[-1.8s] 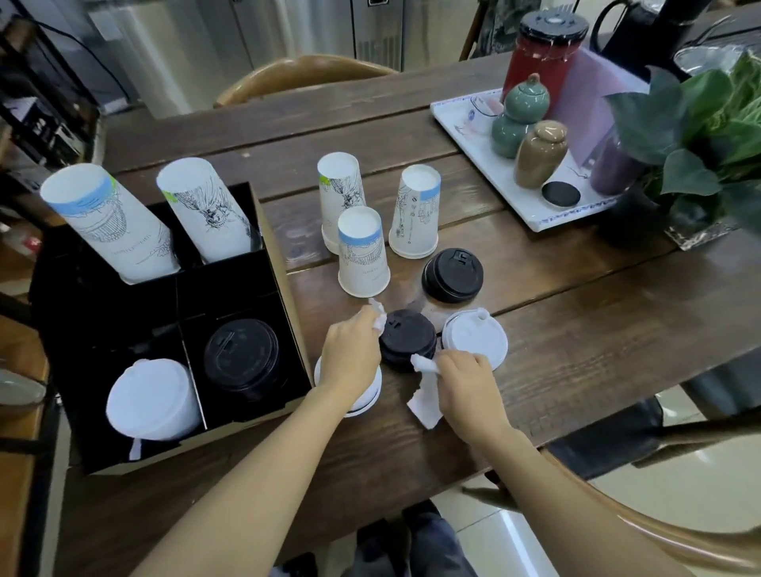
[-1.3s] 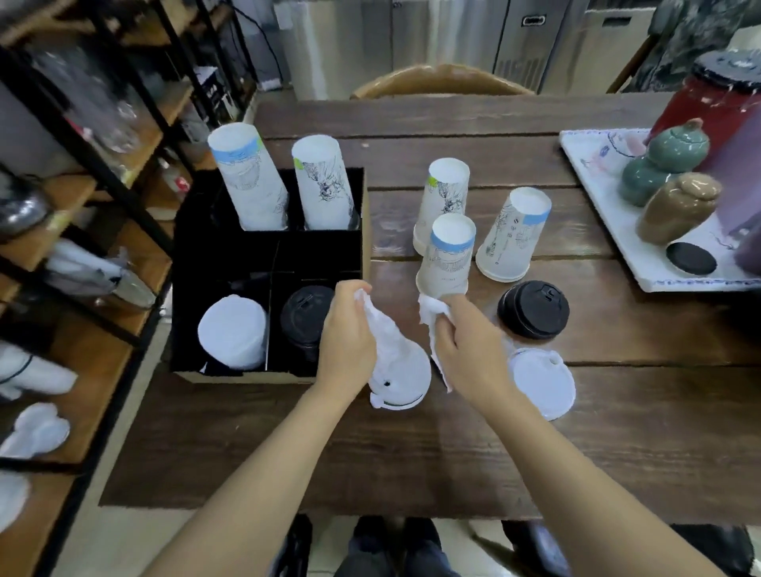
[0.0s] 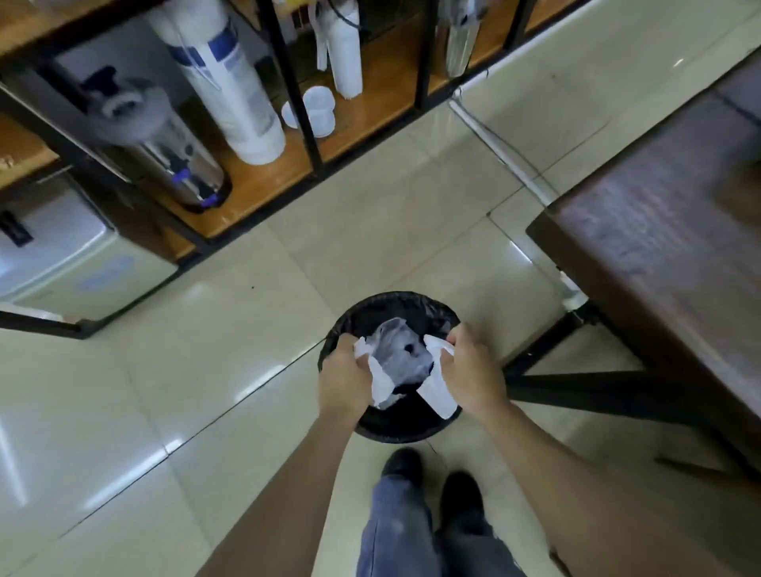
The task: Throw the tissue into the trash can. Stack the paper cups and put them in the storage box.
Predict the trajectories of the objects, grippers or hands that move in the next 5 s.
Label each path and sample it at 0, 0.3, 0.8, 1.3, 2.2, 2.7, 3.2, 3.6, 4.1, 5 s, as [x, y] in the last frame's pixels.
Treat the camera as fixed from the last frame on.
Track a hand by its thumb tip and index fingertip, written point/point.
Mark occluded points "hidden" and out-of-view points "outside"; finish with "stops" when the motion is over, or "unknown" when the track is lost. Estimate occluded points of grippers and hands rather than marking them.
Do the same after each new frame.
crumpled white tissue: [377, 376] [384, 388] [403, 417] hidden hidden hidden hidden hidden hidden hidden
crumpled white tissue: [436, 379] [412, 368] [416, 427] hidden hidden hidden hidden hidden hidden hidden
left hand: [358, 353]/[357, 343] [389, 356]/[363, 335] [378, 246]/[334, 203] unknown
right hand: [449, 347]/[452, 342] [413, 356]/[434, 322] [376, 273]/[406, 162] unknown

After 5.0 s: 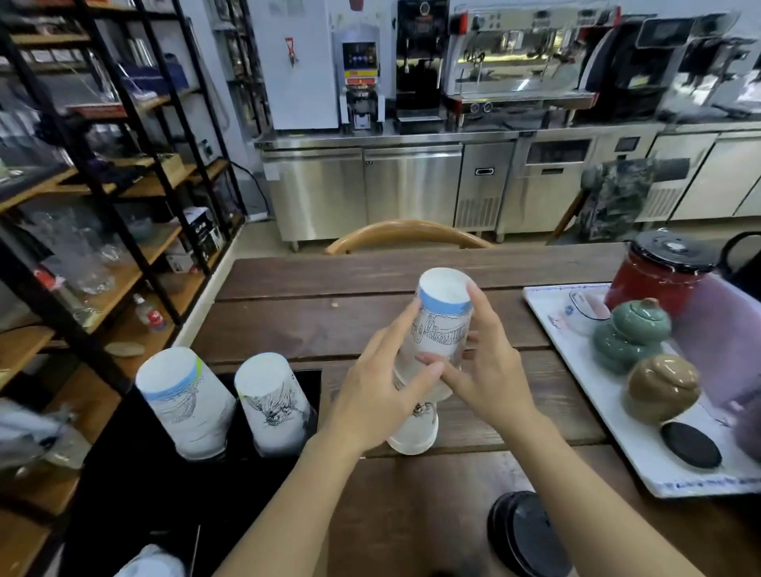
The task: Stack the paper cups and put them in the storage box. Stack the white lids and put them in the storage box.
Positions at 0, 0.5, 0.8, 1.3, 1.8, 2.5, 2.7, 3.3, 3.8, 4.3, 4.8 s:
white paper cup with blue band and sketch: [438, 324] [414, 388] [412, 392] [416, 375] [388, 259] [253, 357] [255, 376] [257, 375] stops
left hand: [443, 364]/[422, 293] [426, 412]/[418, 369] [385, 361]/[361, 339] [389, 369]/[407, 384] [343, 283]/[344, 250] [217, 368]/[241, 368] [227, 372]/[218, 347] [262, 394]/[235, 343] outside outside outside
right hand: [422, 356]/[470, 278] [408, 410]/[424, 367] [406, 418]/[451, 349] [396, 413]/[417, 366] [339, 317]/[367, 258] [221, 398]/[262, 336] [230, 397]/[259, 307] [250, 399]/[257, 331] outside/[378, 481] outside outside

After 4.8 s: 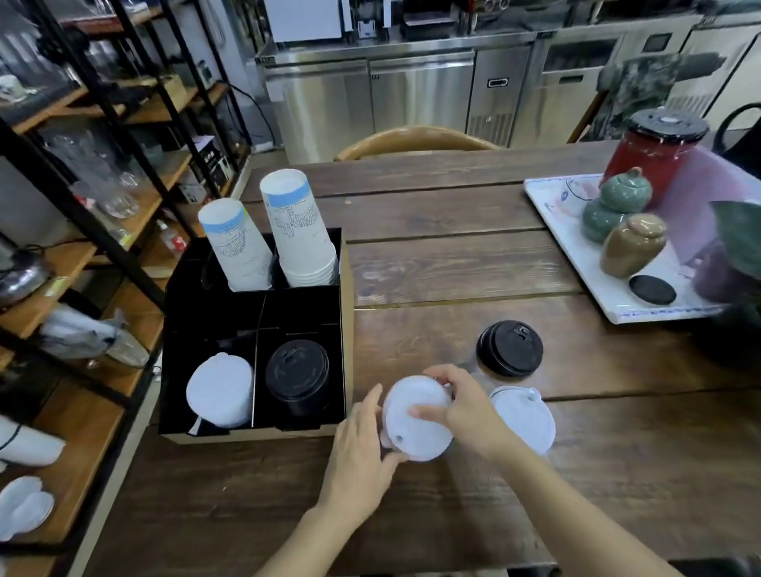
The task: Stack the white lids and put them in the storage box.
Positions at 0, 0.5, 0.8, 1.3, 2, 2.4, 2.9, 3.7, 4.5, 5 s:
white plastic cup lids: [417, 418] [489, 402] [522, 379] [529, 405] [524, 415] [524, 409] [526, 406] [522, 395] [481, 400] [355, 368]
white plastic cup lids: [523, 420] [523, 420] [523, 420] [523, 420] [523, 428] [523, 421] [524, 417] [512, 398] [469, 403] [336, 379]
left hand: [415, 448]/[379, 377] [479, 404]/[472, 392] [506, 370]/[496, 361] [514, 386]/[503, 372] [511, 394]/[509, 380] [516, 387]/[511, 372] [530, 397]/[511, 384] [488, 359]/[526, 369] [453, 360]/[485, 369] [335, 350]/[358, 323]
right hand: [406, 405]/[418, 376] [498, 397]/[486, 391] [539, 388]/[534, 382] [537, 415]/[541, 453] [541, 413]/[550, 439] [542, 408]/[541, 429] [533, 409]/[529, 387] [538, 371]/[529, 363] [487, 372]/[475, 360] [364, 332]/[351, 327]

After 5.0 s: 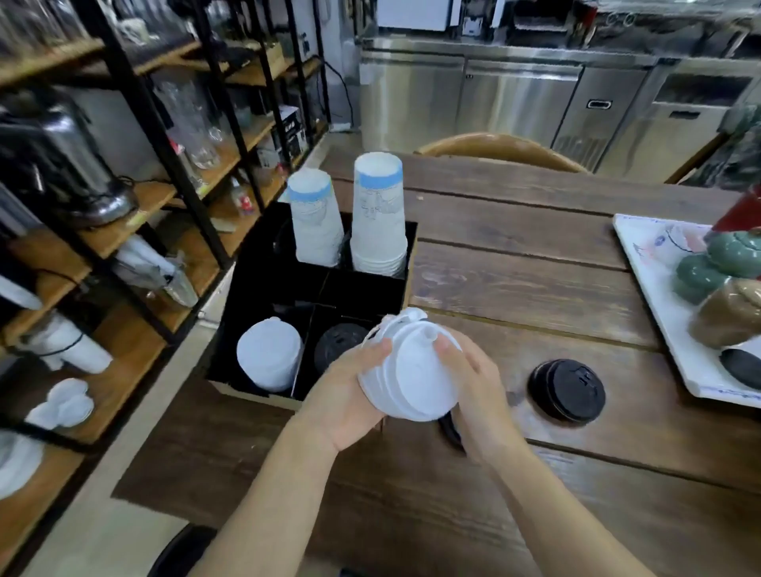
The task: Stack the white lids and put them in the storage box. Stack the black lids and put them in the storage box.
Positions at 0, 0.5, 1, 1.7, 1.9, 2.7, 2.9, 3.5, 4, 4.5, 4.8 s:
white plastic cup lids: [416, 370] [262, 321] [267, 330] [270, 338] [267, 336] [269, 338] [258, 338] stops
white plastic cup lids: [395, 376] [237, 337] hidden hidden hidden hidden hidden hidden hidden hidden hidden
black plastic cup lids: [452, 428] [452, 428] [452, 428] [452, 428] [452, 428] [452, 428] [456, 425] [470, 414] [483, 405] [593, 377] [574, 386]
left hand: [406, 347]/[427, 324] [237, 305]/[245, 306] [240, 322]/[245, 325] [240, 323]/[241, 337] [235, 318]/[231, 348] [230, 316]/[218, 313] [259, 279]/[246, 259] [464, 406]/[434, 375] [479, 406]/[461, 389] [587, 358]/[572, 336] [568, 364]/[554, 348]
right hand: [434, 336]/[418, 327] [267, 284]/[262, 293] [263, 301]/[278, 303] [261, 306]/[263, 297] [259, 305]/[251, 305] [282, 283]/[285, 273] [320, 273]/[308, 267] [476, 391]/[495, 385] [482, 391]/[501, 386] [610, 375]/[624, 378] [585, 391]/[592, 394]

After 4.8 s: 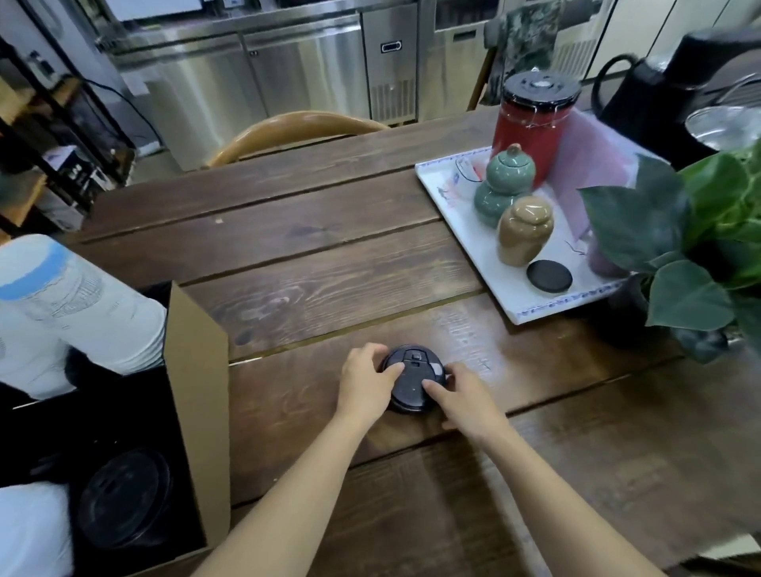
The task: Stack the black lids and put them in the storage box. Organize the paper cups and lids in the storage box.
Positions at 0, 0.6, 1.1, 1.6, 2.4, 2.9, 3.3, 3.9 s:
black plastic cup lids: [411, 377] [397, 379] [274, 349] [46, 473] [89, 504] stops
black plastic cup lids: [410, 391] [399, 392] [296, 356] hidden hidden hidden hidden hidden
left hand: [399, 358]/[385, 342] [400, 377]/[387, 364] [277, 344]/[261, 323] [31, 459]/[51, 449] [63, 498]/[59, 469] [15, 359]/[4, 314] [81, 342]/[22, 295] [55, 332]/[46, 301]
right hand: [422, 377]/[431, 374] [399, 381]/[413, 359] [290, 340]/[305, 315] [74, 445]/[98, 424] [105, 467]/[133, 439] [94, 341]/[116, 275] [89, 366]/[41, 294] [99, 351]/[116, 286]

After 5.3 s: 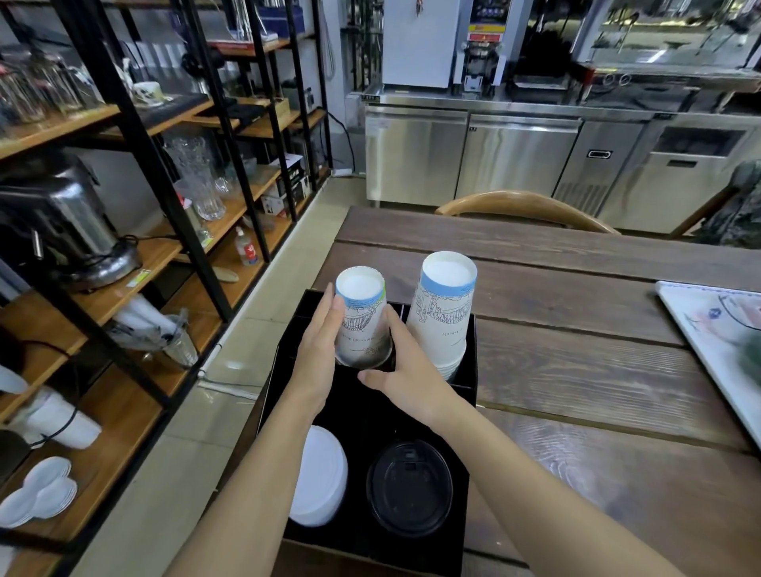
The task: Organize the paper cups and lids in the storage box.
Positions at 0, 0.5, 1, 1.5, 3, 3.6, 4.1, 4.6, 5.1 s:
left hand: [348, 295]/[343, 282] [378, 416]/[373, 407] [396, 472]/[387, 447] [386, 461]/[380, 447] [389, 464]/[393, 436] [389, 451]/[388, 424] [255, 444]/[247, 422] [274, 473]/[276, 460] [281, 453]/[271, 432]
right hand: [358, 377]/[366, 310] [425, 408]/[423, 397] [415, 466]/[412, 451] [417, 463]/[426, 461] [423, 465]/[422, 474] [418, 439]/[438, 419] [337, 427]/[347, 414] [328, 441]/[339, 441] [340, 427]/[347, 442]

